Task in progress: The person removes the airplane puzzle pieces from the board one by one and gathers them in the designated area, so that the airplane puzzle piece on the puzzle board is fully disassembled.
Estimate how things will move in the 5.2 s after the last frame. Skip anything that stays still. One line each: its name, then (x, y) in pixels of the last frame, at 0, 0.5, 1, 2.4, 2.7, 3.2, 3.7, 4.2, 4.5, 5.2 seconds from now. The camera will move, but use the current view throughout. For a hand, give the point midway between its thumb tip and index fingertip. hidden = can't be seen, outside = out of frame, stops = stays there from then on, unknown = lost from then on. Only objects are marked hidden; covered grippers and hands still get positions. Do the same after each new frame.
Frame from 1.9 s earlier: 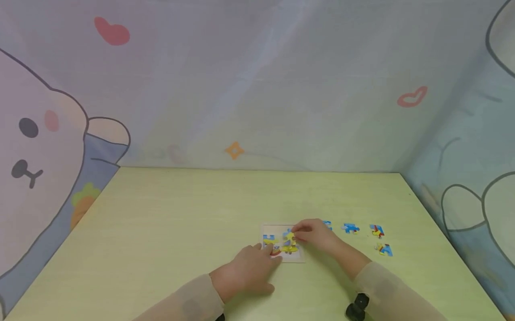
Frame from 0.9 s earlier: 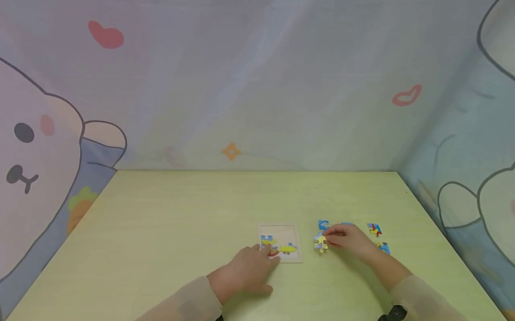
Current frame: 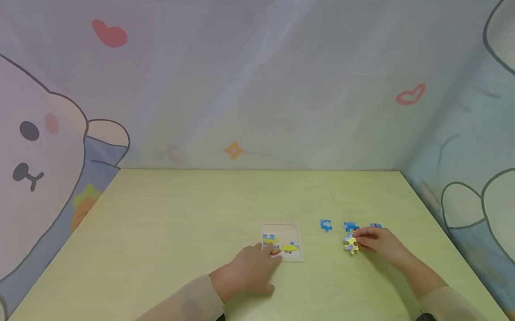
left hand: (273, 266) (274, 266) (274, 266) (273, 265) (273, 266) (270, 270) (272, 276) stops
right hand: (346, 234) (352, 235) (349, 235) (346, 236) (325, 232) (285, 231) (272, 233) (271, 231) (270, 230) (279, 228)

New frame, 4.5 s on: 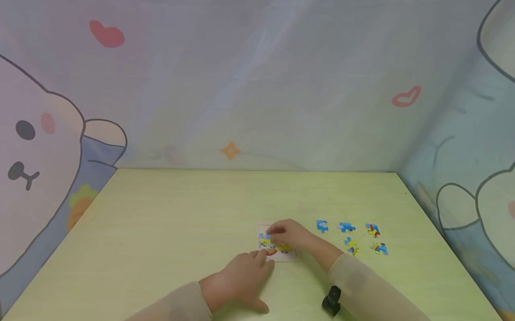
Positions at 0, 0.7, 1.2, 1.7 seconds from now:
blue sky and yellow nose puzzle piece: (266, 240) (275, 238) (293, 238) (306, 241)
right hand: (266, 230) (274, 228) (292, 229) (304, 232)

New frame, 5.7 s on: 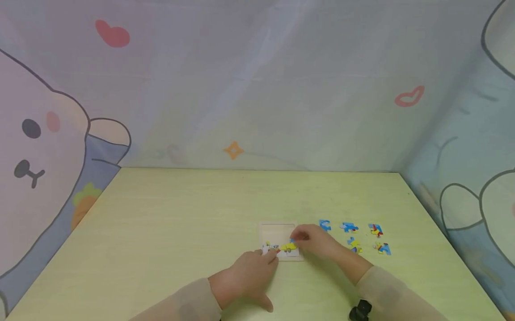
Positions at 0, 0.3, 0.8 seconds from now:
white corner puzzle piece with yellow wing: (292, 248) (294, 249) (307, 250)
right hand: (289, 236) (291, 235) (303, 237)

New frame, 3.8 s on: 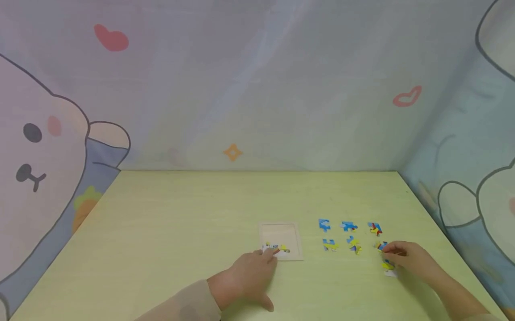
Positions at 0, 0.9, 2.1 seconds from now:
right hand: (373, 249) (291, 240) (283, 240)

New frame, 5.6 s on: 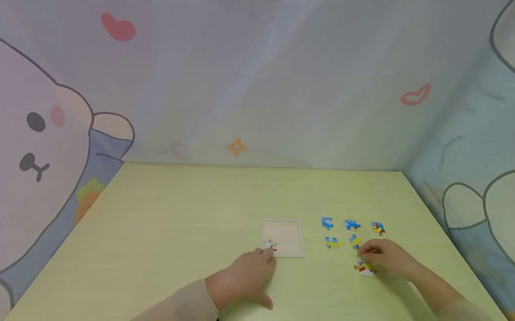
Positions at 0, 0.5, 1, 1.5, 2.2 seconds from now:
right hand: (351, 250) (307, 236) (275, 236) stops

